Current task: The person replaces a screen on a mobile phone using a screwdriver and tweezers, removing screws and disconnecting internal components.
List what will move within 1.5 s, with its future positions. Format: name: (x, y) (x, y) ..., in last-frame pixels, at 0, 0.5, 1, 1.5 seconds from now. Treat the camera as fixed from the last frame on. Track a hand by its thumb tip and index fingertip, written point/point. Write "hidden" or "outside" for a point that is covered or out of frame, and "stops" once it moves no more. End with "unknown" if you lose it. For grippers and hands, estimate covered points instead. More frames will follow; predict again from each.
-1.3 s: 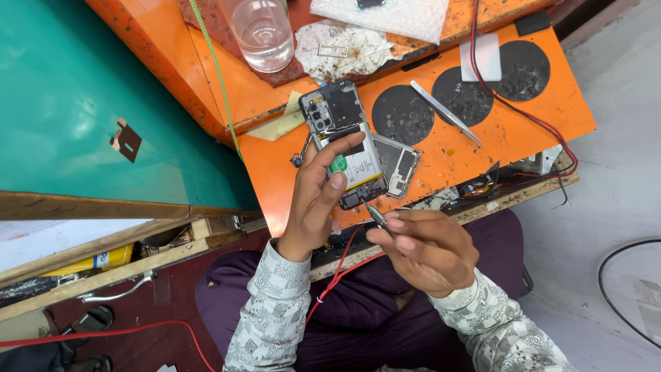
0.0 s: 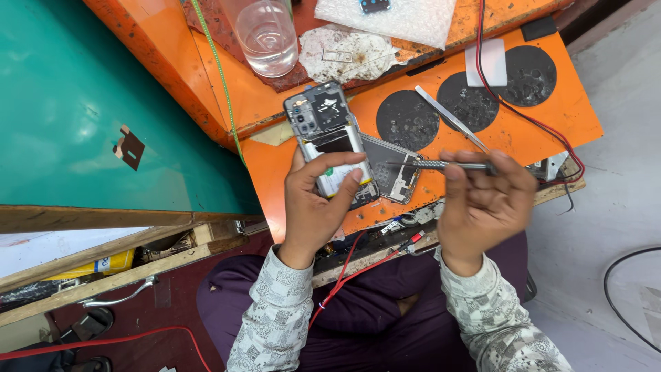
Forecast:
opened smartphone with exposed battery: (332, 147) (361, 158) (357, 154) (352, 152)
silver precision screwdriver: (446, 165) (459, 178) (452, 194) (415, 215)
left hand: (362, 174)/(361, 158) (388, 195)/(387, 181) (387, 192)/(385, 180) (343, 178)/(366, 137)
right hand: (452, 166)/(492, 157) (476, 178)/(518, 165) (459, 196)/(507, 189) (422, 216)/(461, 203)

